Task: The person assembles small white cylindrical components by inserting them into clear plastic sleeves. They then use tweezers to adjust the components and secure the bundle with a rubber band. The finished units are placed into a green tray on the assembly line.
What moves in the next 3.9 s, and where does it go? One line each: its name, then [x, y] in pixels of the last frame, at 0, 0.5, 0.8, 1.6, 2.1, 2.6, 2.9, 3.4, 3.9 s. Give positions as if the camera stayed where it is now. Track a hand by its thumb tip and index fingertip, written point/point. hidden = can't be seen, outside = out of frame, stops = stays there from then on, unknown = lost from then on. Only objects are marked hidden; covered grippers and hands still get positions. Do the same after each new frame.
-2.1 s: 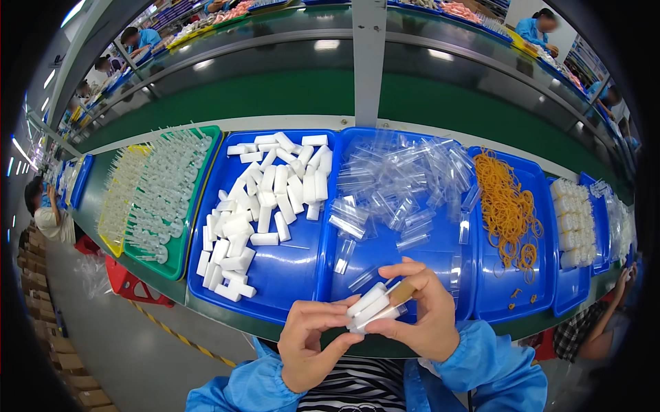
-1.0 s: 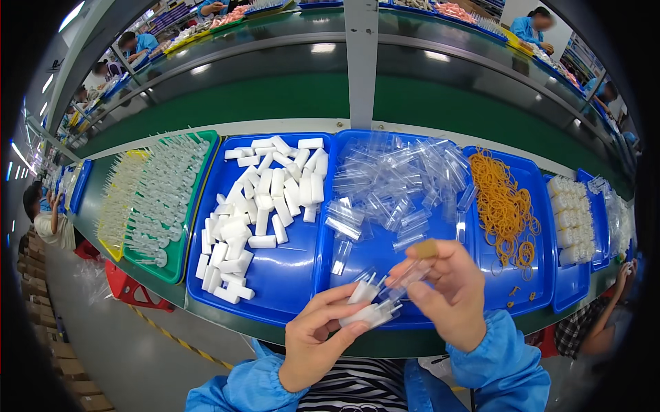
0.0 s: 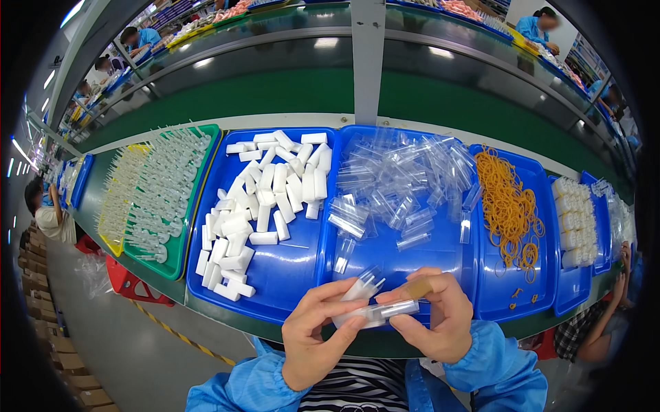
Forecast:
bundle of white components in a clear holder: [360, 306] [362, 303] [361, 286] [395, 302] [375, 313] [362, 307] [361, 309] [355, 307] [355, 305]
clear plastic sleeve: [396, 309] [382, 306] hidden hidden hidden hidden hidden hidden hidden
clear plastic sleeve: [414, 241] [414, 241] [414, 241] [414, 241] [414, 241] [415, 243] [413, 251] [410, 266] [384, 292]
left hand: [360, 320]/[361, 300] [360, 316]/[362, 294] [362, 320]/[356, 276] [376, 328]/[377, 289] [379, 333]/[374, 297] [359, 324]/[362, 301] [362, 331]/[364, 305] [354, 325]/[356, 302] [355, 322]/[356, 299]
right hand: [390, 322]/[400, 297] [392, 311]/[396, 289] [379, 310]/[392, 253] [387, 330]/[403, 273] [378, 341]/[382, 296] [423, 264]/[414, 244] [422, 270]/[414, 244] [396, 273]/[395, 234] [382, 301]/[384, 269]

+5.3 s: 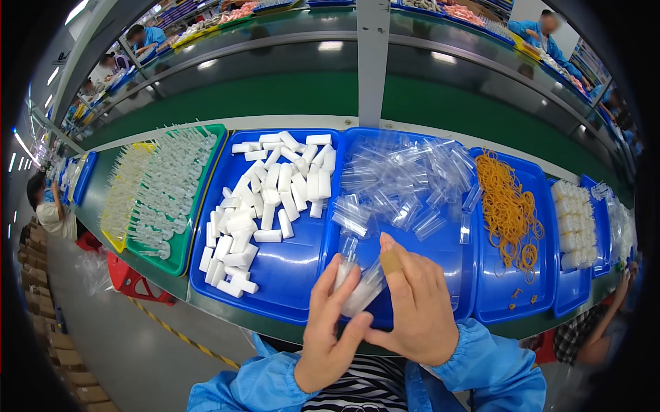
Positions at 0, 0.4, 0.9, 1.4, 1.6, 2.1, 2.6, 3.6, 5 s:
bundle of white components in a clear holder: [357, 285] [367, 300] [359, 320] [355, 321] [367, 326] [370, 328] [364, 328] [367, 331] [374, 334]
dark metal tweezers: hidden hidden hidden [432, 268] [442, 270] [412, 289] [420, 277] [414, 282] [423, 285]
left hand: [368, 315]/[356, 272] [363, 321]/[342, 268] [381, 332]/[381, 305] [389, 343]/[382, 315] [396, 350]/[392, 326] [398, 346]/[390, 331] [396, 349]/[384, 336] [395, 352]/[387, 342] [399, 354]/[392, 331]
right hand: [363, 317]/[381, 254] [366, 326]/[369, 278] [374, 345]/[363, 295] [431, 279]/[440, 270] [444, 271]/[459, 256] [399, 308]/[414, 285] [413, 287]/[430, 271] [403, 297]/[420, 278] [414, 296]/[434, 278]

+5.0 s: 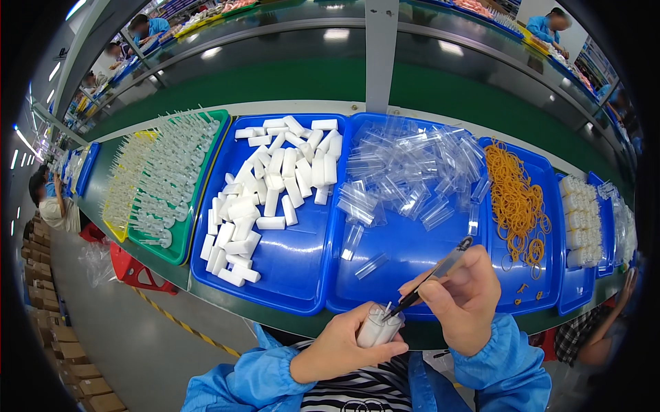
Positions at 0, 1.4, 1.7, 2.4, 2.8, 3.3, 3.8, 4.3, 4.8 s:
dark metal tweezers: [431, 277] [416, 284] [444, 285] [434, 281] [423, 322] [430, 293] [451, 272] [439, 298] [436, 257]
left hand: [403, 347]/[397, 324] [402, 343]/[394, 324] [405, 347]/[401, 312] [402, 351]/[400, 323] [399, 348]/[398, 329] [399, 345]/[393, 317] [400, 345]/[391, 307] [401, 347]/[399, 327] [397, 338]/[392, 299]
right hand: [421, 288]/[441, 270] [410, 293]/[427, 274] [428, 297]/[453, 277] [424, 298]/[444, 272] [403, 329]/[405, 318] [419, 308]/[441, 285] [447, 277]/[465, 261] [421, 312]/[428, 290] [433, 272]/[444, 259]

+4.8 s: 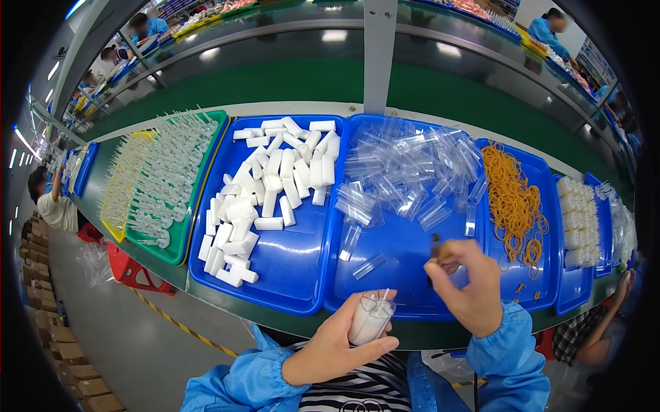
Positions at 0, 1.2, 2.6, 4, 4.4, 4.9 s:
bundle of white components in a clear holder: [370, 319] [383, 333] [381, 324] [365, 322] [379, 305] [389, 307]
dark metal tweezers: [434, 257] [438, 307] [446, 294] [414, 290] stops
orange rubber band: hidden hidden hidden [524, 231] [459, 269] [415, 299]
left hand: [396, 338]/[390, 299] [401, 353]/[408, 333] [402, 344]/[391, 314] [392, 339]/[384, 320] [415, 311]/[403, 296] [418, 335]/[412, 320]
right hand: [431, 272]/[443, 259] [420, 322]/[425, 308] [438, 299]/[455, 280] [524, 237]/[527, 234] [478, 274]/[474, 273] [406, 326]/[409, 277]

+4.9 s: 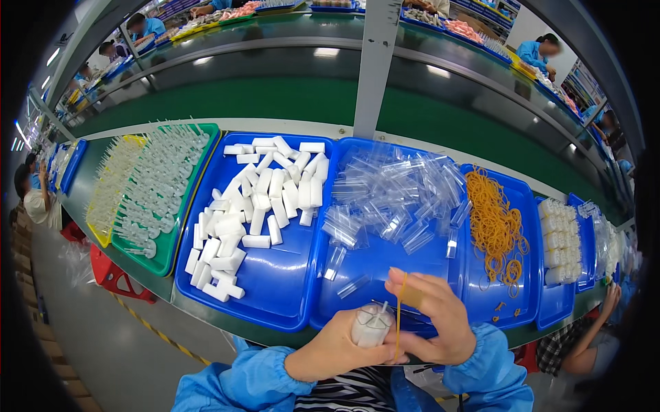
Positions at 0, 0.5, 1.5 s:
bundle of white components in a clear holder: [372, 324] [295, 289] [371, 343]
orange rubber band: [398, 317] [366, 318] [365, 343]
left hand: [401, 350]/[394, 337] [328, 291]/[323, 284] [385, 353]/[346, 276]
right hand: [390, 342]/[393, 297] [479, 348]/[432, 347] [361, 365]/[365, 325]

